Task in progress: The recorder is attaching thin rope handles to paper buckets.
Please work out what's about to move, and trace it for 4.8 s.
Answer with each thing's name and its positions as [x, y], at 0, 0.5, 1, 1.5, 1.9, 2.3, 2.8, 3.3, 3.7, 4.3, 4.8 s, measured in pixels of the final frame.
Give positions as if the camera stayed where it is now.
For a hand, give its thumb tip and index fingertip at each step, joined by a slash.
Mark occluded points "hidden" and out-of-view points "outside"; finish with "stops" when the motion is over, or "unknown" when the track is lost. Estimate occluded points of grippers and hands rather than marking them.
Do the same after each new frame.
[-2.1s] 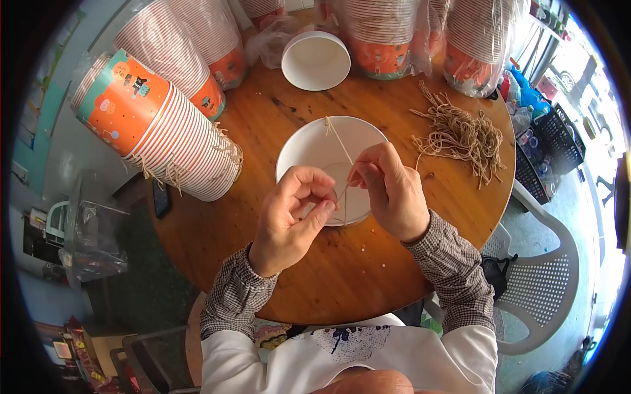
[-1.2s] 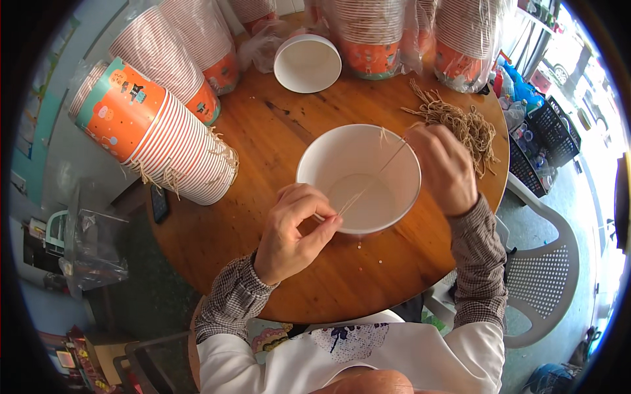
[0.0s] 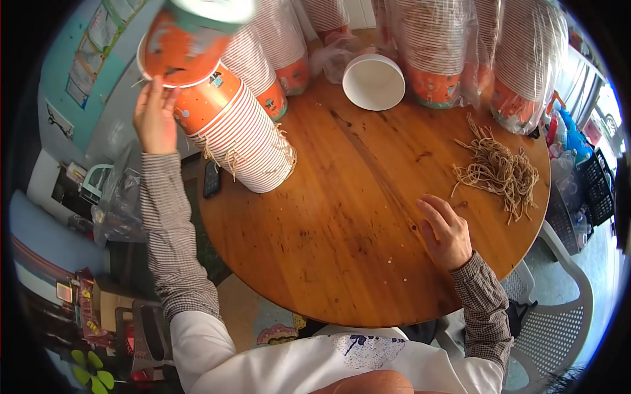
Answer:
orange Halloween paper bucket: [192, 39] [182, 70] [196, 83] stops
orange Halloween paper bucket: [374, 83] [374, 83] [374, 83] [374, 83] [376, 78] [383, 89] [352, 125] [360, 148] [342, 139] stops
thin tan rope: hidden hidden hidden hidden hidden hidden hidden [456, 172] [438, 183] [409, 195] [427, 188]
left hand: [157, 80]/[161, 78] [168, 118]/[173, 123] [166, 79]/[152, 67] [344, 103]/[333, 87] [347, 95]/[339, 93] [352, 112]/[346, 109] [313, 136]/[307, 135] [319, 170]/[316, 176] [365, 199]/[369, 212] [398, 189]/[400, 207] [403, 191]/[401, 200]
right hand: [428, 220]/[423, 201] [425, 224]/[420, 207] [428, 221]/[422, 205] [404, 135]/[408, 117] [400, 101]/[407, 87] [404, 103]/[410, 98] [432, 128]/[432, 123] [464, 179]/[468, 178] [446, 184]/[446, 181] [418, 196]/[419, 194] [464, 182]/[462, 177]

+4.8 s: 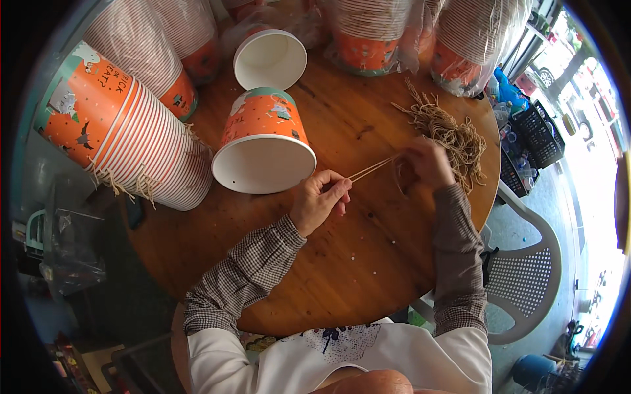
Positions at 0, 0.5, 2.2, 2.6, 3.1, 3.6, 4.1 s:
orange Halloween paper bucket: [263, 141] [263, 141] [263, 141] [263, 141] [300, 134] [328, 124] [332, 122]
thin tan rope: [373, 168] [373, 170] [387, 159] [382, 162] [394, 137] [393, 162] [392, 162]
left hand: [349, 179]/[347, 188] [340, 180]/[341, 189] [334, 186]/[332, 184] [336, 185]/[333, 182] [339, 182]/[314, 141] [327, 184]/[323, 177] [310, 175]/[311, 171]
right hand: [410, 154]/[407, 149] [436, 134]/[429, 117] [350, 189]/[352, 181] [351, 189]/[353, 182] [356, 149]/[356, 149] [347, 178]/[347, 175] [353, 170]/[349, 171]

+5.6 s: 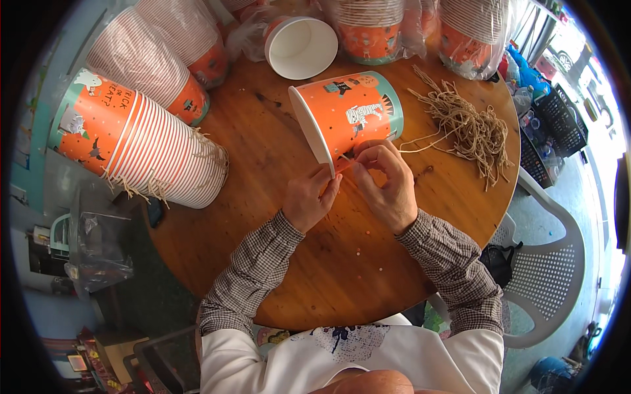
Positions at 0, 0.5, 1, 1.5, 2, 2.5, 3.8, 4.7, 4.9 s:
orange Halloween paper bucket: [345, 118] [345, 118] [338, 122] [323, 126] [287, 145] [259, 158] [277, 150] [268, 165] [271, 164]
thin tan rope: [406, 151] [405, 151] [402, 150] [394, 153] [385, 153] [343, 167] [340, 164] stops
pile of tan ropes: [470, 128] [470, 128] [470, 128] [470, 128] [463, 138] [443, 145] [439, 157] stops
left hand: [340, 175]/[341, 166] [342, 179]/[343, 167] [341, 179]/[342, 156] [336, 173]/[339, 165] [334, 190]/[335, 186] [316, 158]/[320, 153] [328, 168]/[331, 166] [319, 172]/[323, 165] [323, 178]/[325, 170]
right hand: [357, 167]/[361, 160] [356, 168]/[360, 161] [354, 171]/[359, 164] [349, 178]/[352, 169] [342, 184]/[339, 160] [356, 179]/[349, 165] [352, 176]/[352, 164] [363, 177]/[359, 171] [362, 177]/[359, 171]

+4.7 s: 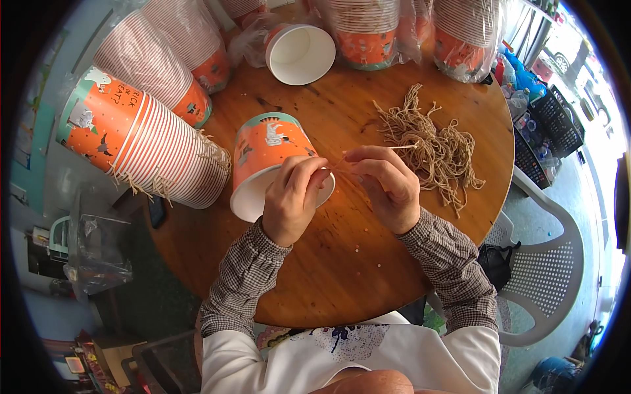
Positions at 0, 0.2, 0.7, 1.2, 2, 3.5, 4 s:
orange Halloween paper bucket: [272, 160] [275, 158] [272, 155] [303, 147] [313, 149] [320, 149] [321, 148]
thin tan rope: [341, 162] [340, 160] [330, 167] [340, 173] [344, 170] [347, 181] [347, 177]
left hand: [319, 169]/[323, 162] [323, 176]/[325, 167] [318, 180]/[313, 176] [324, 183]/[325, 179] [313, 173]/[324, 177] [337, 190]/[341, 178] [340, 188]/[339, 177]
right hand: [361, 174]/[357, 167] [360, 174]/[357, 167] [345, 180]/[346, 173] [353, 178]/[353, 171] [358, 184]/[351, 177] [357, 195]/[351, 187] [358, 183]/[357, 173]

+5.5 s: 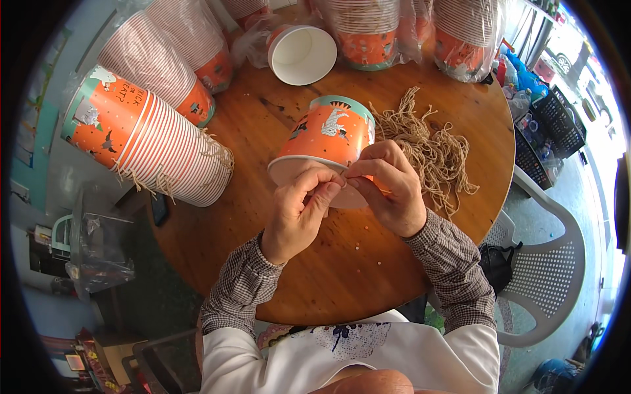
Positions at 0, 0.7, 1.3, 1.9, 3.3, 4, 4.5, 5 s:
orange Halloween paper bucket: [324, 145] [325, 146] [329, 149] [334, 136] [277, 145] [281, 153] stops
thin tan rope: [344, 172] [350, 170] [366, 166] [352, 164] [323, 116] [309, 122] [308, 128] [333, 170]
left hand: [338, 183]/[339, 181] [338, 180]/[339, 177] [343, 182]/[339, 175] [345, 167]/[345, 160] [227, 126]/[229, 115] [354, 184]/[378, 154] [337, 169]/[341, 163] [331, 176]/[337, 165]
right hand: [354, 182]/[352, 170] [360, 171]/[361, 164] [378, 159]/[381, 154] [357, 177]/[360, 158] [416, 128]/[414, 125] [372, 174]/[372, 167] [355, 180]/[354, 154] [347, 184]/[347, 172]

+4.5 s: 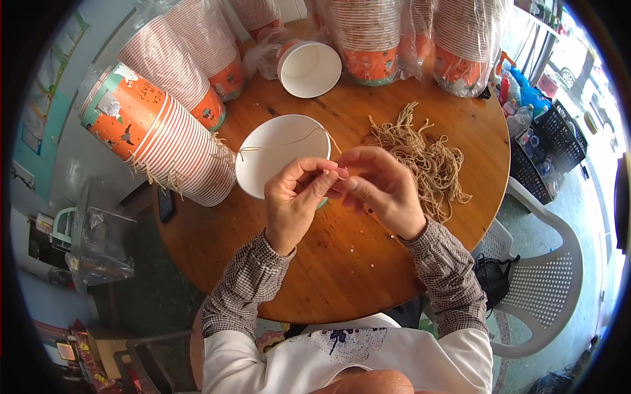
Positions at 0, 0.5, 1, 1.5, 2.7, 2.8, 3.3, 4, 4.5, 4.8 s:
orange Halloween paper bucket: [283, 156] [283, 156] [283, 156] [283, 156] [312, 133] [310, 131] [336, 129] [305, 136] stops
thin tan rope: [308, 135] [329, 173] [315, 161] [322, 154] [307, 143] [300, 148] [300, 170] [311, 153] [316, 149] [317, 150]
left hand: [333, 172]/[337, 167] [326, 178]/[332, 169] [301, 165]/[303, 158] [314, 153]/[307, 155] [288, 146]/[302, 137] [285, 133]/[301, 120] [291, 155]/[302, 149] [309, 154]/[303, 144] [311, 156]/[313, 146] [312, 158]/[315, 149]
right hand: [348, 182]/[348, 159] [341, 186]/[342, 175] [332, 167]/[336, 163] [332, 160]/[335, 153] [319, 201]/[315, 195] [316, 203]/[311, 197] [314, 215]/[312, 208] [318, 209]/[313, 201] [319, 207]/[315, 202] [320, 207]/[318, 204]

